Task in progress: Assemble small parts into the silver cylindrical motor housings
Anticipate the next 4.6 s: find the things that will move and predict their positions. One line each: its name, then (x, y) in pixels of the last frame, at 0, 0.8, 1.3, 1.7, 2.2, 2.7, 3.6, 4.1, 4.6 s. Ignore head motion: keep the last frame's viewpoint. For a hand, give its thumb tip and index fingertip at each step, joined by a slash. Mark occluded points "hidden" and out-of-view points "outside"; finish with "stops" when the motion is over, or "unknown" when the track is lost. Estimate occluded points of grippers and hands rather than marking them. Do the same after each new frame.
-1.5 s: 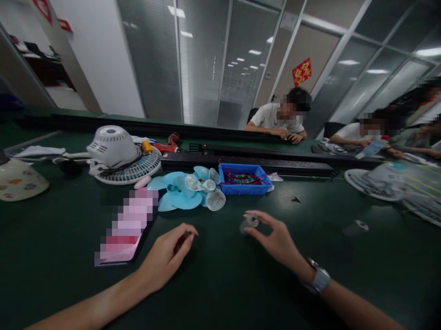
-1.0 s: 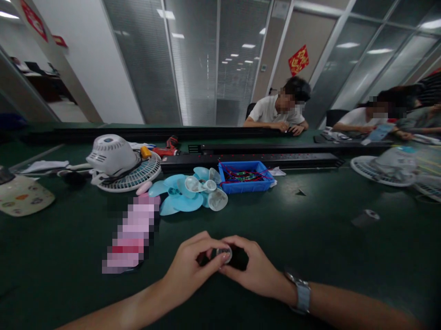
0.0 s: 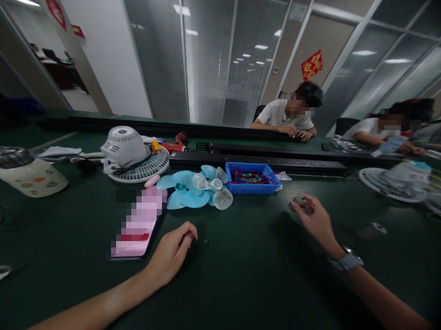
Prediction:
tiny dark ring washer: (205, 241) (205, 241) (202, 242) (308, 191) (310, 196) hidden hidden hidden hidden
left hand: (191, 233)/(194, 242) (189, 236)/(190, 248) (190, 237)/(192, 249) (192, 235)/(191, 248) (192, 234)/(190, 248) (192, 235)/(191, 247) outside outside outside
right hand: (292, 202)/(297, 195) (210, 251)/(205, 233) (203, 248)/(200, 241) (311, 190)/(307, 189) (315, 197)/(312, 196) (330, 198)/(324, 194) (232, 270)/(238, 264) unknown

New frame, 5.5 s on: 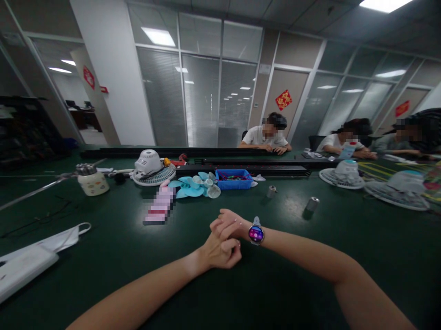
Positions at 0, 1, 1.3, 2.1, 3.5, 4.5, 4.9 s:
silver cylindrical motor housing: (271, 192) (226, 210) (213, 216) (213, 217) (261, 194) stops
tiny dark ring washer: hidden hidden hidden (203, 208) (205, 205) (263, 187) (260, 187)
left hand: (237, 244)/(238, 244) (193, 216)/(192, 209) (203, 220)/(206, 212) (202, 209)/(204, 208) (192, 204)/(195, 206) (194, 205)/(196, 207) (194, 207)/(195, 208)
right hand: (215, 230)/(217, 231) (229, 210)/(228, 200) (210, 223)/(210, 207) (210, 224)/(210, 210) (207, 207)/(206, 206) (264, 188)/(263, 188) (262, 189)/(262, 188)

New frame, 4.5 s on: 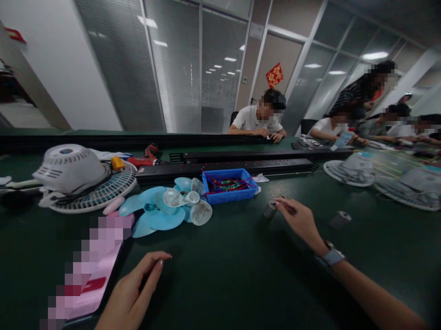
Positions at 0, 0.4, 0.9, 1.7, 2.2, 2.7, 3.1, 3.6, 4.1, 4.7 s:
silver cylindrical motor housing: (271, 209) (271, 209) (242, 240) (207, 286) (262, 220) (274, 215) (275, 211) stops
tiny dark ring washer: (276, 201) (273, 203) (256, 222) (205, 281) (178, 260) (173, 273) (169, 274) (278, 201) stops
right hand: (278, 204)/(274, 200) (276, 206)/(273, 201) (241, 254)/(241, 232) (201, 314)/(205, 280) (252, 232)/(255, 219) (256, 224)/(265, 205) (168, 285)/(169, 271) (279, 201)/(278, 199) (282, 202)/(280, 201) (280, 204)/(278, 204)

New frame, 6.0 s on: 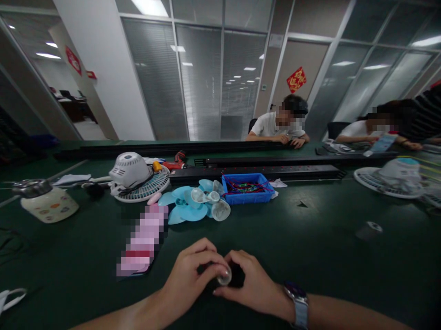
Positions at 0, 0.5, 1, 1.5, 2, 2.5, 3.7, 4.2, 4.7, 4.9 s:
silver cylindrical motor housing: (224, 275) (257, 228) (298, 209) (290, 215) (290, 215) (290, 215) (296, 212) (225, 290) (225, 294) (223, 290)
tiny dark ring washer: (227, 271) (213, 262) (202, 255) (202, 255) (217, 245) (304, 202) hidden hidden (230, 289) (218, 264)
left hand: (221, 263)/(225, 269) (202, 248)/(206, 235) (196, 238)/(197, 229) (195, 238)/(196, 230) (196, 239)/(196, 230) (197, 239)/(197, 230) (198, 240)/(198, 230) (209, 264)/(210, 246) (228, 290)/(232, 289) (215, 265)/(219, 262)
right hand: (215, 297)/(222, 272) (253, 237)/(253, 222) (293, 210)/(302, 199) (204, 266)/(200, 252) (225, 244)/(222, 239) (303, 204)/(304, 200) (295, 213)/(303, 201) (227, 316)/(218, 281) (221, 318)/(219, 284) (221, 319)/(218, 281)

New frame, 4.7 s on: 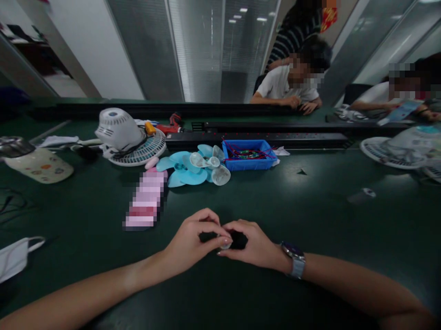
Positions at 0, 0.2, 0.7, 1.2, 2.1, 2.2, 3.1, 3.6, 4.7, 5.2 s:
silver cylindrical motor housing: (225, 243) (224, 240) (283, 184) (319, 179) (319, 179) (319, 179) (270, 202) (228, 225) (229, 225) (298, 180)
tiny dark ring washer: (229, 239) (219, 221) (206, 212) (206, 212) (327, 169) (327, 171) hidden hidden (214, 210) (210, 210)
left hand: (228, 240)/(231, 239) (216, 221)/(219, 219) (203, 206)/(206, 197) (195, 196)/(197, 194) (195, 198)/(197, 196) (195, 198)/(197, 196) (193, 200)/(198, 199) (206, 215)/(211, 207) (211, 210)/(216, 209) (207, 207)/(211, 199)
right hand: (221, 259)/(219, 236) (222, 259)/(218, 234) (278, 191)/(280, 177) (301, 179)/(319, 165) (330, 167)/(330, 168) (329, 170)/(329, 171) (272, 205)/(271, 192) (221, 244)/(220, 219) (221, 244)/(221, 222) (291, 182)/(296, 175)

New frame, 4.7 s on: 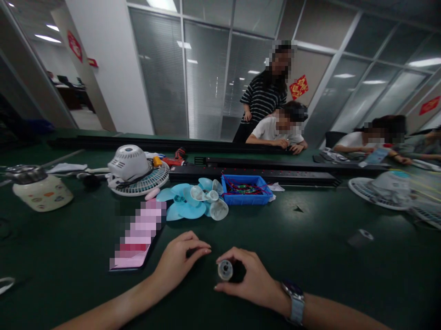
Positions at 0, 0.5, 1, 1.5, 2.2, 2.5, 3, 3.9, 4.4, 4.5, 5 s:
silver cylindrical motor housing: (225, 270) (294, 218) (312, 222) (312, 222) (312, 222) (312, 222) (312, 222) (224, 282) (225, 283) (225, 282) (247, 254)
tiny dark ring washer: (210, 249) (207, 250) (203, 250) (203, 250) (314, 214) (316, 214) (315, 215) (273, 246) (229, 277) (227, 274) hidden
left hand: (207, 250)/(212, 249) (203, 246)/(208, 236) (197, 240)/(201, 237) (195, 240)/(197, 238) (197, 241)/(198, 236) (197, 240)/(198, 236) (197, 241)/(199, 236) (199, 247)/(202, 244) (227, 282)/(231, 278) (222, 273)/(228, 271) (206, 258)/(210, 247)
right hand: (217, 295)/(218, 264) (288, 220)/(292, 213) (301, 218)/(316, 209) (203, 255)/(202, 240) (318, 214)/(316, 212) (319, 214)/(318, 213) (318, 216)/(317, 215) (217, 306)/(212, 275) (215, 308)/(216, 284) (215, 308)/(216, 281) (244, 264)/(242, 244)

